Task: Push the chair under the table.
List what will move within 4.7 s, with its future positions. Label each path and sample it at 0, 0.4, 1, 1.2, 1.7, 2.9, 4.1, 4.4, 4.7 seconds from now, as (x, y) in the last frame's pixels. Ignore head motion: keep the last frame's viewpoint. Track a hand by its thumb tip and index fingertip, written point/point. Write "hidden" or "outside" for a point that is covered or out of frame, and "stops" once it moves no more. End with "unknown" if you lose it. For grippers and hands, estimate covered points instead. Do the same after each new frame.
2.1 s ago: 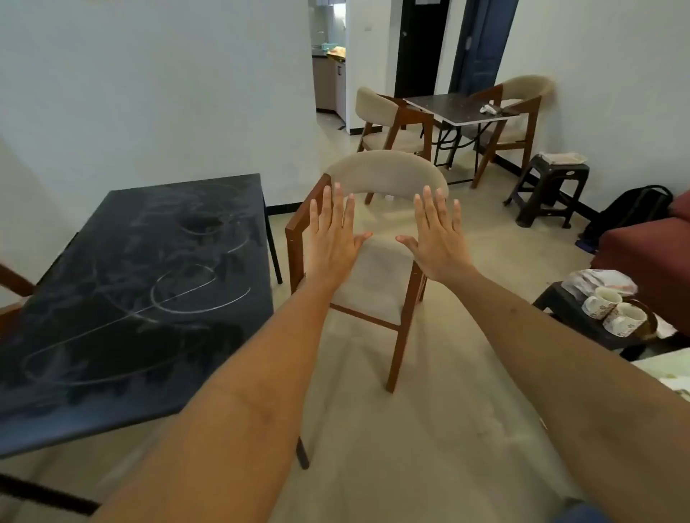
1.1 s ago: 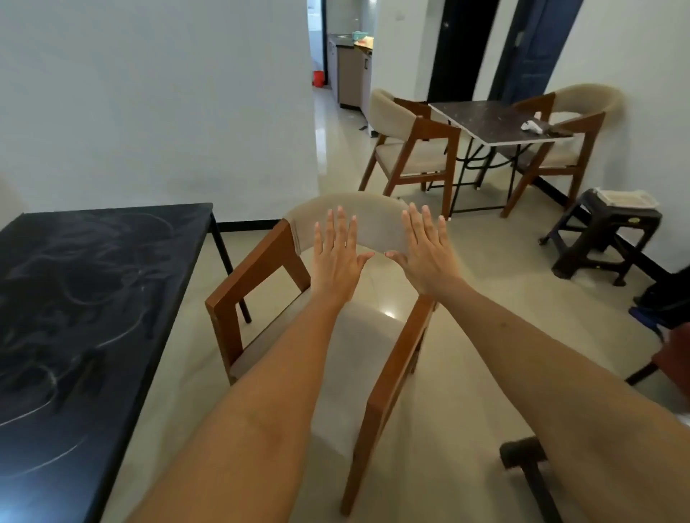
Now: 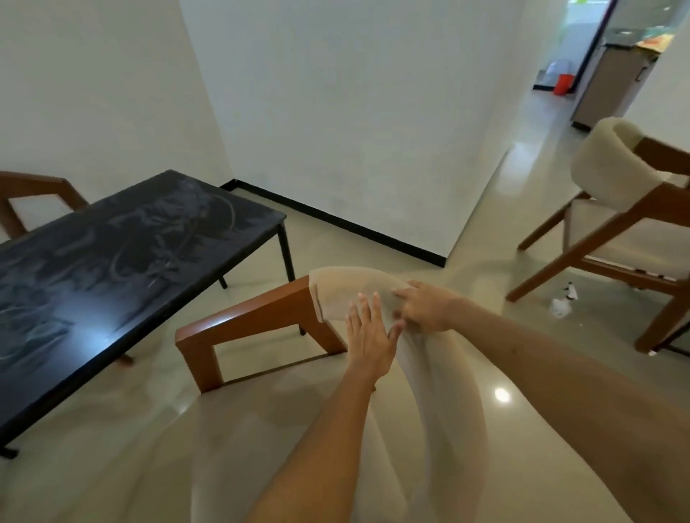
wooden armchair with beige upholstery: (323, 404) (306, 430) (301, 441) (304, 436) (299, 439) (290, 464) (239, 430) (229, 417) (226, 416)
left hand: (405, 319)/(375, 292) (413, 324)/(376, 315) (445, 347)/(412, 358) (490, 376)/(434, 375) (484, 406)/(436, 385) outside outside (199, 522)/outside (188, 519)/outside
right hand: (406, 324)/(400, 318) (454, 336)/(399, 326) (460, 362)/(416, 341) (463, 361)/(416, 346) (463, 366)/(421, 337) (481, 489)/(424, 450) (351, 471)/(344, 417) (325, 446)/(321, 398) (319, 444)/(316, 397)

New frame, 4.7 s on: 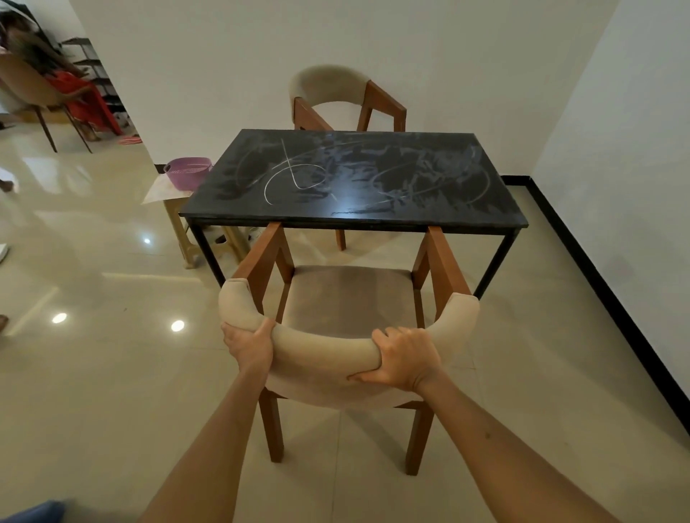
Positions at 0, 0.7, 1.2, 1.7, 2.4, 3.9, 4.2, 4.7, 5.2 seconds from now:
wooden armchair with beige upholstery: (347, 318) (331, 312) stops
left hand: (272, 319)/(228, 319) (375, 271)/(352, 237) (481, 195)/(461, 166) (516, 143)/(498, 120) (522, 100)/(506, 85) (438, 64)/(427, 57) (416, 64)/(405, 58) (392, 75)/(381, 70) (392, 96)/(382, 94)
right hand: (350, 372)/(383, 352) (417, 270)/(440, 244) (495, 191)/(526, 163) (528, 142)/(553, 118) (530, 105)/(538, 85) (442, 67)/(437, 55) (419, 64)/(412, 54) (388, 74)/(375, 59) (381, 89)/(369, 85)

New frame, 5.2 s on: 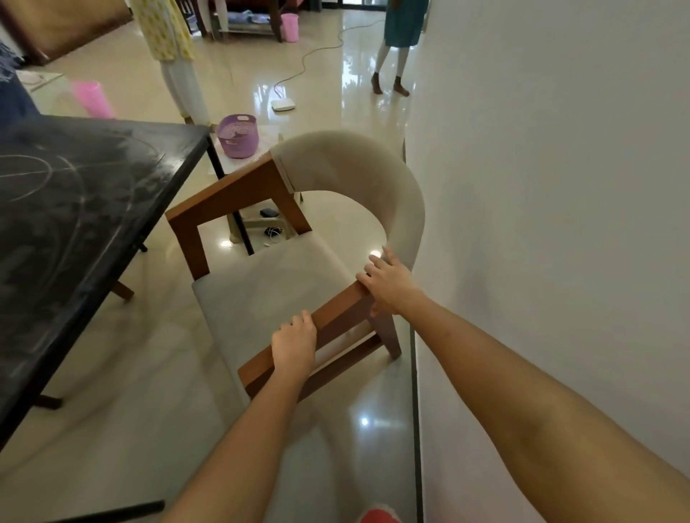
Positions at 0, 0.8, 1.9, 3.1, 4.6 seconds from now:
wooden armchair with beige upholstery: (296, 275) (274, 285) (264, 298) (267, 299) (231, 195)
left hand: (303, 339)/(302, 306) (188, 363)/(191, 328) (218, 329)/(172, 347) (167, 354)/(155, 367) (192, 206)/(151, 211)
right hand: (367, 312)/(362, 274) (249, 358)/(280, 327) (336, 213)/(336, 191) (243, 188)/(252, 179) (225, 177)/(209, 155)

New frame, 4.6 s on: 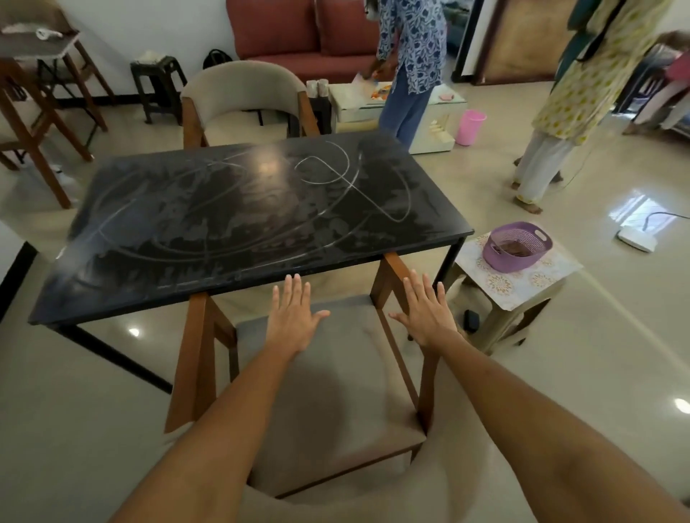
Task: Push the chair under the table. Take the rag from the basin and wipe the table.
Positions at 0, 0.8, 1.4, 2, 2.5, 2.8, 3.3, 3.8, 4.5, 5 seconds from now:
brown checkered rag: (514, 248) (514, 248) (514, 248) (514, 248) (514, 248) (514, 248) (514, 248) (515, 252) (519, 252) (527, 222)
left hand: (327, 307)/(304, 278) (526, 255)/(501, 231) (562, 226)/(541, 205) (561, 200)/(539, 185) (563, 207)/(541, 203) (546, 212)/(528, 212) (542, 225)/(531, 234) (538, 236)/(532, 248) (541, 241)/(529, 252) (538, 211)/(535, 221)
right hand: (391, 308)/(408, 275) (551, 266)/(559, 241) (573, 236)/(574, 213) (576, 205)/(562, 186) (582, 204)/(556, 190) (559, 207)/(538, 197) (531, 208)/(521, 213) (516, 244)/(512, 245) (520, 237)/(525, 239) (536, 209)/(538, 208)

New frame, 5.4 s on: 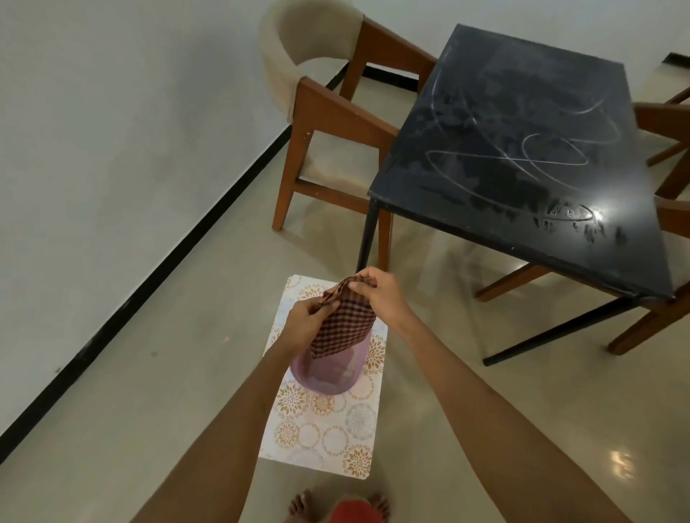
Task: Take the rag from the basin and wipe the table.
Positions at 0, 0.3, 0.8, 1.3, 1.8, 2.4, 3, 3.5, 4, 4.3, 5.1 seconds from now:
brown checkered rag: (343, 318) (333, 308) (338, 295) (408, 264) (484, 225) (458, 120) (417, 113) (414, 105) (418, 141) (446, 101) (474, 108)
left hand: (337, 302)/(339, 303) (323, 297)/(329, 292) (318, 264)/(329, 257) (411, 247)/(420, 228) (494, 192)/(506, 192) (452, 130)/(443, 123) (436, 126)/(424, 126) (429, 127)/(412, 126) (427, 127)/(415, 111) (433, 119)/(414, 116) (429, 122)/(415, 112)
right hand: (350, 283)/(350, 283) (342, 294)/(349, 285) (351, 303)/(351, 285) (438, 258)/(430, 233) (531, 196)/(540, 203) (490, 104)/(481, 97) (435, 98)/(425, 89) (430, 91)/(419, 85) (439, 129)/(425, 119) (459, 92)/(451, 84) (489, 98)/(480, 97)

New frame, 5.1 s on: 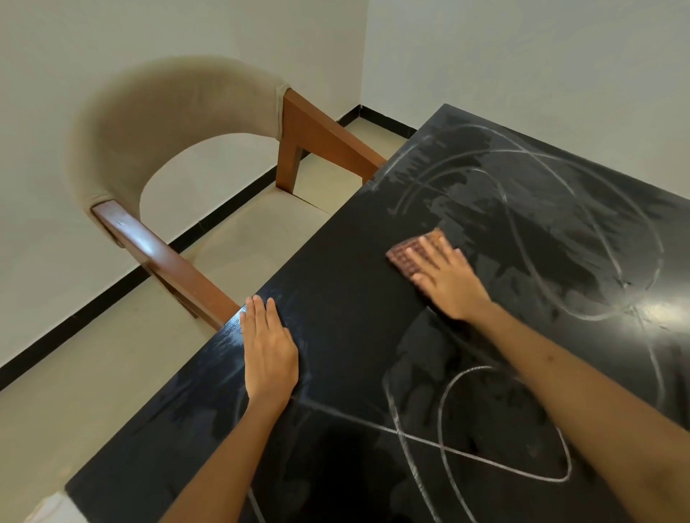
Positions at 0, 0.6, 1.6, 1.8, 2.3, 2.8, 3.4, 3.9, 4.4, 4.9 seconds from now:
brown checkered rag: (420, 256) (343, 377) (218, 403) (285, 368) outside outside (388, 442) outside outside outside
left hand: (276, 320)/(260, 295) (239, 376)/(235, 346) outside outside outside outside outside outside outside outside
right hand: (418, 273)/(415, 255) (340, 419)/(326, 379) (214, 433)/(199, 393) (269, 394)/(271, 353) outside outside (368, 484)/(370, 431) outside outside outside

